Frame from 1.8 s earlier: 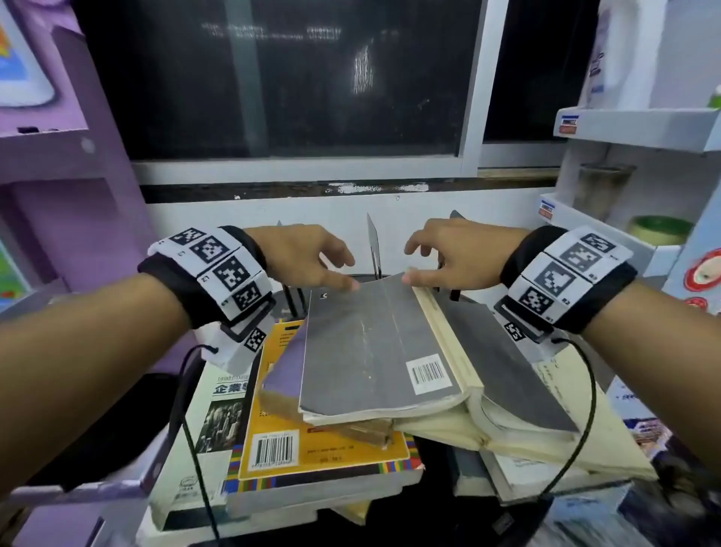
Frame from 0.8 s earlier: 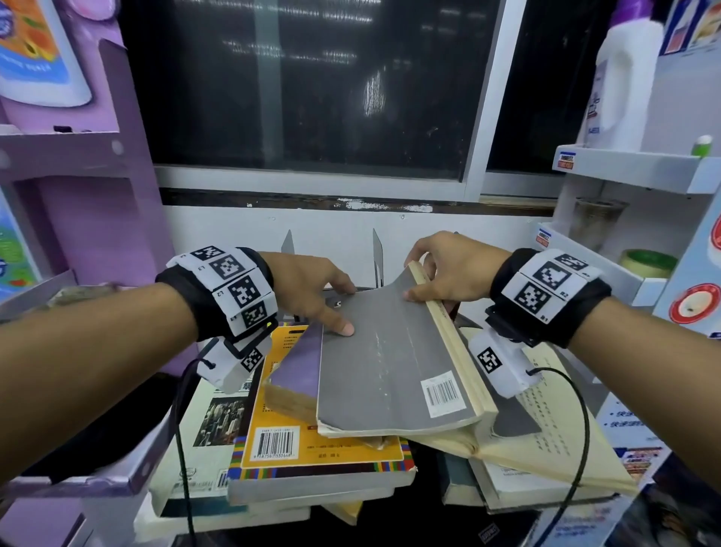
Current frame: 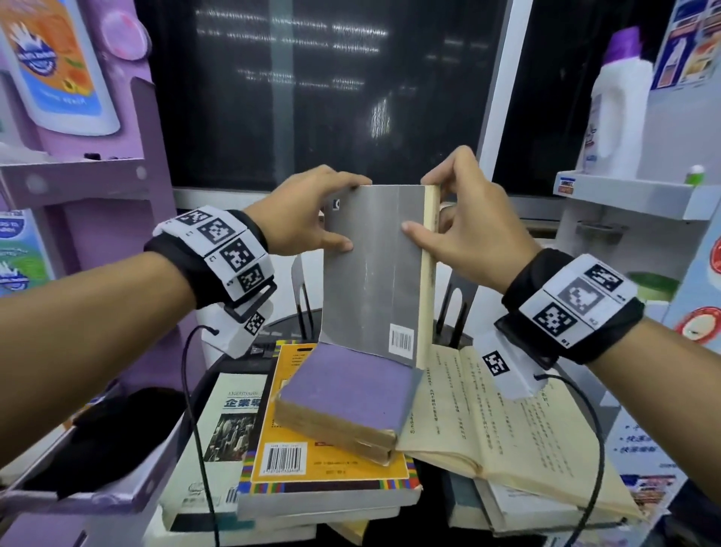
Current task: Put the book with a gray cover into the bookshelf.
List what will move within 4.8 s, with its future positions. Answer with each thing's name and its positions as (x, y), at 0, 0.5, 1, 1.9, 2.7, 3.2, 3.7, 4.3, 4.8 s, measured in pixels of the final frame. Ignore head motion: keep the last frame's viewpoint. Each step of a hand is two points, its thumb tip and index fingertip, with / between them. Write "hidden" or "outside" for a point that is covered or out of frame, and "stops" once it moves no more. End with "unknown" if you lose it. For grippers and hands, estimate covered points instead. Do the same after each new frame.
gray paperback book: (379, 273) (377, 275) (345, 253) (311, 280) (303, 284) (306, 283) (305, 283) (301, 285) (300, 295)
left hand: (350, 246)/(368, 184) (352, 247)/(365, 174) (306, 278)/(292, 217) (332, 288)/(299, 269) (324, 297)/(308, 268) (327, 296)/(308, 271) (327, 296)/(306, 266) (321, 309)/(305, 270) (314, 317)/(304, 275)
right hand: (403, 226)/(430, 186) (396, 213)/(386, 179) (356, 200)/(354, 176) (319, 234)/(324, 229) (315, 238)/(316, 241) (321, 236)/(320, 239) (322, 238)/(318, 242) (312, 251)/(311, 254) (295, 274)/(296, 251)

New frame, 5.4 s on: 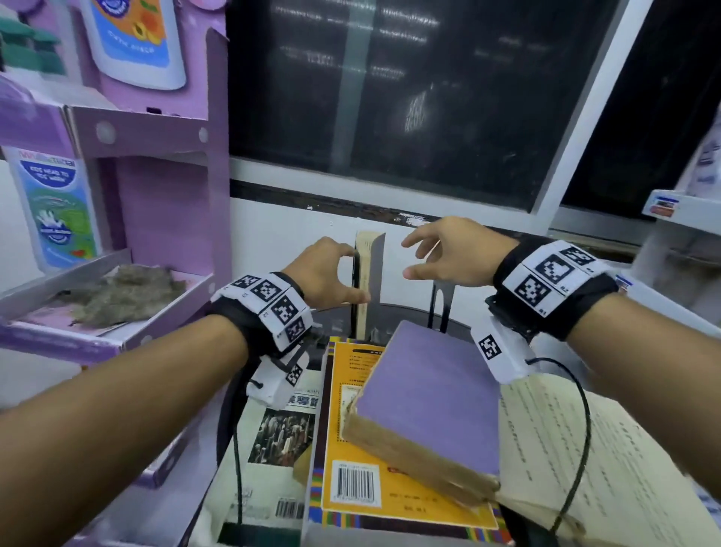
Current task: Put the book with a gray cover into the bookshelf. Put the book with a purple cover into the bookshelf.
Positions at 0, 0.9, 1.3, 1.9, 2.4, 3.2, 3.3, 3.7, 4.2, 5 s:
thick purple book: (428, 404) (425, 396) (440, 404) (440, 401) (448, 339) (446, 342) (444, 341) (438, 312) (429, 277) (393, 279)
left hand: (370, 298)/(354, 251) (423, 377)/(397, 362) (422, 391)/(401, 376) (435, 387)/(413, 380) (429, 342)/(429, 267) (413, 336)/(410, 242) (411, 334)/(408, 242) (403, 303)/(409, 228) (368, 291)/(372, 232) (368, 292)/(363, 257)
right hand: (399, 272)/(401, 246) (475, 391)/(485, 385) (472, 389)/(467, 375) (465, 392)/(446, 366) (474, 335)/(490, 266) (494, 307)/(491, 261) (492, 306)/(489, 262) (478, 274)/(490, 241) (442, 242)/(476, 223) (391, 249)/(425, 235)

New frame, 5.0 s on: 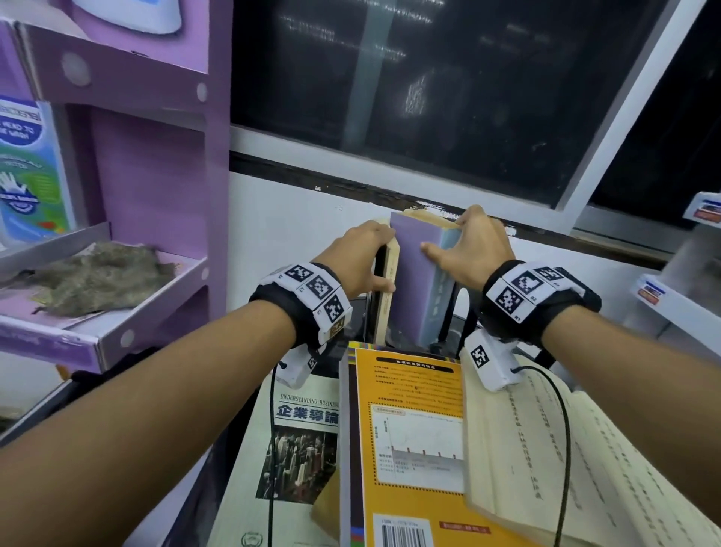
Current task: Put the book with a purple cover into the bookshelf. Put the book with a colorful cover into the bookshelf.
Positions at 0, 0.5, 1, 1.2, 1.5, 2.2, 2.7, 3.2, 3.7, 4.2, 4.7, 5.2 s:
thick purple book: (422, 277) (416, 292) (414, 300) (411, 298) (407, 298) (436, 286) stops
colorful blue paperback book: (580, 462) (580, 462) (580, 462) (580, 462) (580, 462) (580, 462) (576, 473) (549, 458) (528, 452) (551, 454) (614, 486) (595, 479)
left hand: (394, 290)/(388, 250) (398, 289)/(393, 250) (399, 292)/(391, 251) (399, 292)/(392, 253) (397, 293)/(395, 252) (439, 289)/(426, 243) (529, 391)/(498, 343) (526, 407)/(493, 363) (546, 401)/(489, 363) (647, 332)/(603, 308) (717, 467)/(643, 407) (652, 505)/(577, 438)
right hand: (423, 242)/(462, 228) (405, 260)/(445, 245) (398, 296)/(405, 241) (403, 317)/(400, 247) (399, 311)/(397, 245) (442, 306)/(433, 254) (610, 413)/(587, 371) (699, 502)/(657, 440) (676, 489)/(643, 439) (714, 491)/(666, 449) outside outside/(682, 481)

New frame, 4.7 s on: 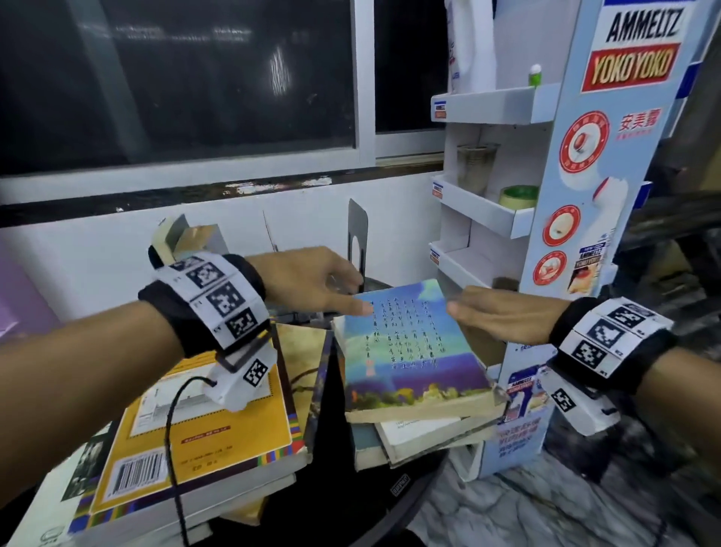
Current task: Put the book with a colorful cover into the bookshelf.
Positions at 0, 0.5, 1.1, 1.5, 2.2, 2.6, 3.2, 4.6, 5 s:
colorful blue paperback book: (411, 350) (408, 351) (408, 339) (392, 264) (396, 274) (405, 283) (417, 278) (236, 241) (230, 245)
left hand: (375, 308)/(366, 287) (376, 352)/(351, 329) (369, 338)/(356, 322) (347, 267)/(341, 237) (362, 305)/(371, 237) (412, 328)/(400, 224) (442, 314)/(404, 199) (204, 285)/(192, 245) (211, 284)/(196, 252)
right hand: (443, 306)/(444, 321) (439, 345)/(424, 325) (438, 347)/(438, 312) (431, 270)/(441, 222) (403, 262)/(428, 216) (378, 268)/(409, 202) (422, 227)/(453, 204) (215, 183)/(233, 169) (208, 189)/(221, 178)

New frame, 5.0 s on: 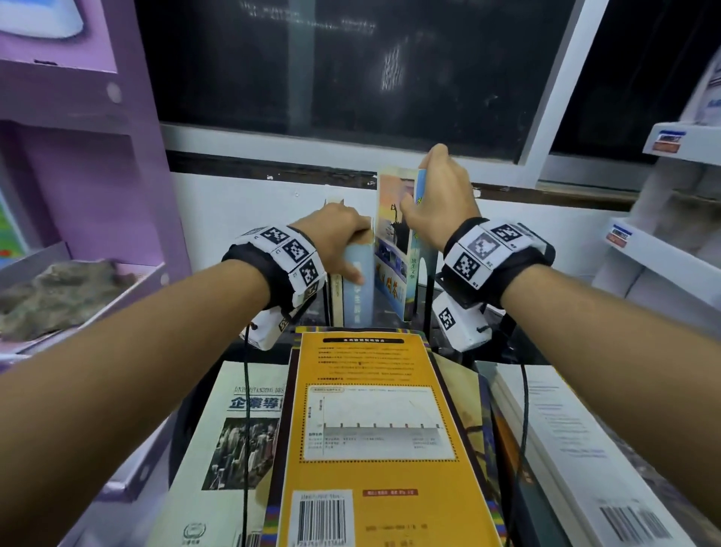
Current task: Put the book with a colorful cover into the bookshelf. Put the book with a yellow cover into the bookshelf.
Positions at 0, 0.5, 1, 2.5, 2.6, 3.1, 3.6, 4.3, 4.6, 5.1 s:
colorful blue paperback book: (398, 248) (380, 259) (384, 267) (391, 273) stops
yellow book with striped border: (377, 431) (377, 431) (377, 431) (377, 431) (377, 431) (379, 441) (380, 438) (382, 409) (395, 324) (404, 306)
left hand: (363, 283)/(353, 244) (363, 282)/(352, 243) (362, 281)/(351, 243) (361, 284)/(355, 225) (355, 300)/(352, 235) (337, 411)/(322, 371) (329, 410)/(308, 407) (314, 378)/(299, 335) (321, 304)/(315, 250) (325, 290)/(328, 207)
right hand: (402, 183)/(421, 173) (381, 205)/(400, 196) (386, 240)/(390, 210) (401, 287)/(394, 224) (408, 303)/(404, 244) (440, 433)/(466, 391) (434, 448)/(426, 407) (444, 409)/(426, 357) (449, 339)/(459, 232) (463, 293)/(477, 216)

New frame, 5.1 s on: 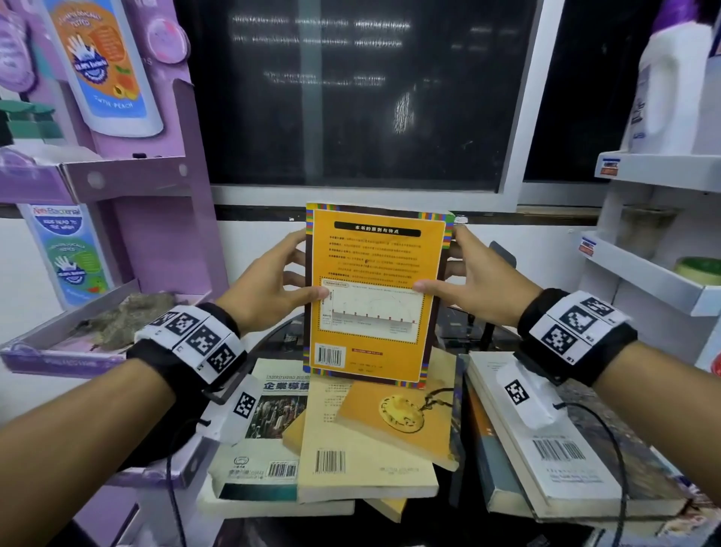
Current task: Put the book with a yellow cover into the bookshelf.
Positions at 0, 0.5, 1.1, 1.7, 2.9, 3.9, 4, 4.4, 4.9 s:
yellow book with striped border: (376, 295) (384, 294) (433, 281) (426, 274) (389, 269) (382, 277) stops
left hand: (326, 290)/(325, 235) (340, 285)/(341, 240) (366, 295)/(374, 242) (375, 289)/(374, 247) (375, 285)/(362, 258) (374, 283)/(364, 253) (374, 283)/(364, 253) (372, 285)/(363, 260) (384, 310)/(379, 275)
right hand: (415, 285)/(426, 234) (423, 273)/(435, 233) (463, 261)/(484, 230) (442, 248)/(468, 226) (383, 248)/(403, 230) (383, 284)/(378, 227) (383, 284)/(377, 228) (383, 282)/(381, 228) (421, 314)/(428, 289)

